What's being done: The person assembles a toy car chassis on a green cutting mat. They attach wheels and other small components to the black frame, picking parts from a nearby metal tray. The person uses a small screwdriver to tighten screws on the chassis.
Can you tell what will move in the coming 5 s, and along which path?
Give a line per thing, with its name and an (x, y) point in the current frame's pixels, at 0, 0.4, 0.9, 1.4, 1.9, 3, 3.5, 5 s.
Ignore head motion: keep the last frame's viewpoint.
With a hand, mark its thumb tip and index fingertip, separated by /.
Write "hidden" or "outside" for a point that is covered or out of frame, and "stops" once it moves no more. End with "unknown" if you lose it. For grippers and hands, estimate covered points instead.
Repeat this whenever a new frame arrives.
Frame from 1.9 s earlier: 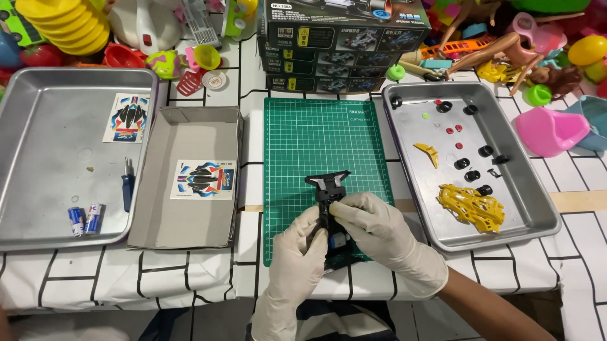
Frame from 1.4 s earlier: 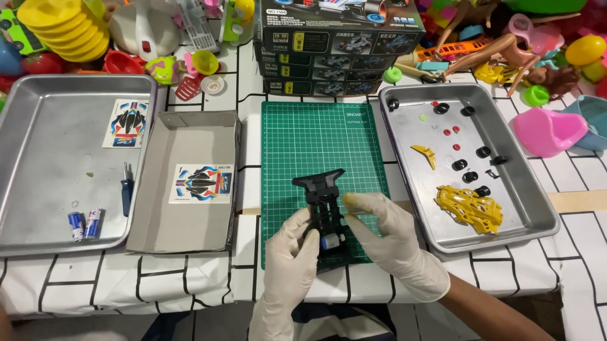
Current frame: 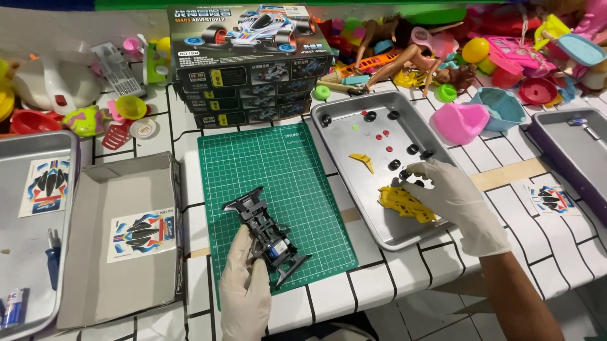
black toy car chassis: (267, 236) (280, 236) stops
black rubber tire: (418, 184) (417, 182) (416, 179) (421, 168) (411, 166) (417, 151) stops
left hand: (261, 262)/(242, 227) (270, 254)/(259, 227) (261, 253)/(261, 230) (276, 264)/(261, 235) stops
right hand: (403, 184)/(408, 169) (409, 201)/(409, 180) (428, 183)/(418, 179) (416, 173)/(412, 168) (416, 169)/(407, 159) (421, 151)/(414, 141) (419, 156)/(412, 147) (421, 154)/(417, 151)

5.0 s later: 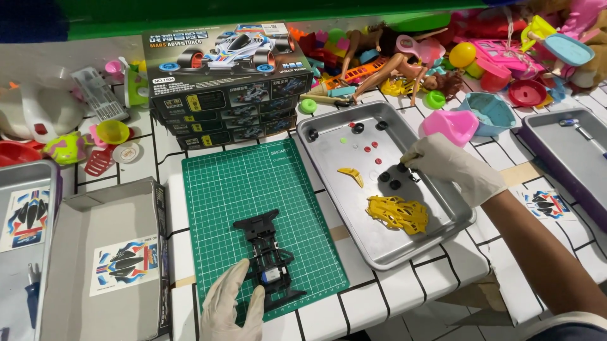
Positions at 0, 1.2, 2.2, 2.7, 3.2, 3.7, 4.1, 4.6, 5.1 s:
black wheel rim: (381, 125) (381, 125) (381, 125) (381, 125) (381, 125) (381, 124) (384, 133) (394, 154) (393, 154)
right hand: (409, 166)/(404, 162) (405, 168)/(399, 164) (407, 167)/(396, 160) (423, 167)/(414, 166) (417, 168)/(418, 168) (391, 118)/(376, 115) (386, 137)/(375, 129) (400, 154)/(393, 145) (399, 153)/(393, 145)

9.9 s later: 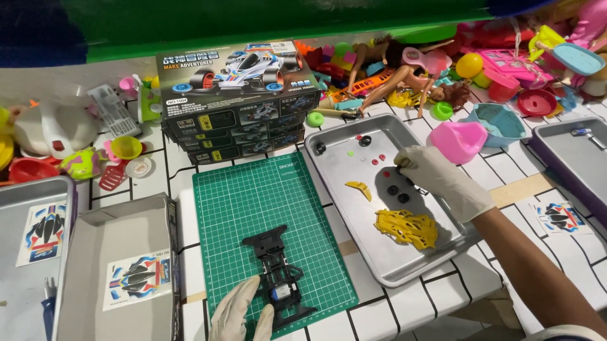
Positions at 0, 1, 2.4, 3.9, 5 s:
black wheel rim: (364, 141) (368, 137) (383, 193) stops
right hand: (407, 170)/(398, 167) (367, 140)/(364, 132) (393, 193)/(385, 184) (392, 192)/(380, 183) (388, 191)/(381, 190)

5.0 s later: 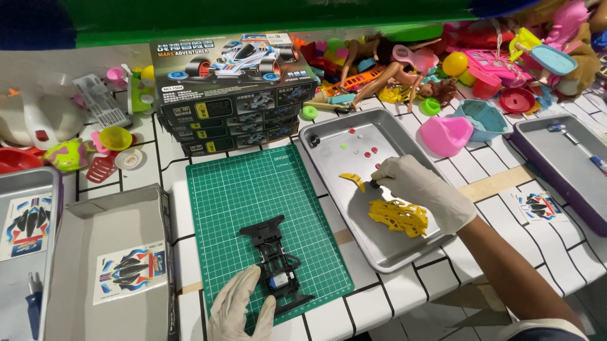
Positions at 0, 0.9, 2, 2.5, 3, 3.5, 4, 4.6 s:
black wheel rim: (314, 140) (314, 140) (314, 140) (317, 140) (395, 180) (403, 183) (393, 178) (392, 180)
right hand: (380, 181)/(374, 180) (378, 180)/(371, 180) (382, 179)/(359, 163) (318, 142)/(325, 149) (396, 186)/(398, 185) (408, 197)/(399, 190) (398, 178)/(394, 171) (398, 180)/(390, 175)

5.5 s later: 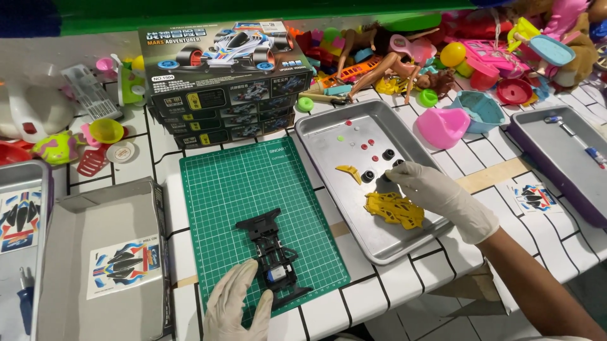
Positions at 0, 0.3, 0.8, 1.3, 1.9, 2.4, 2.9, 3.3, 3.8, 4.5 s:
left hand: (269, 291)/(253, 262) (269, 292)/(253, 262) (269, 293)/(255, 262) (269, 292)/(255, 262) (262, 295)/(240, 260) (266, 294)/(244, 259) stops
right hand: (404, 186)/(387, 180) (400, 185)/(386, 181) (398, 178)/(382, 172) (398, 174)/(375, 166) (365, 133)/(356, 126) (366, 135)/(355, 132) (359, 137)/(349, 131) (347, 139)/(340, 131) (389, 165)/(381, 165) (369, 149)/(361, 140)

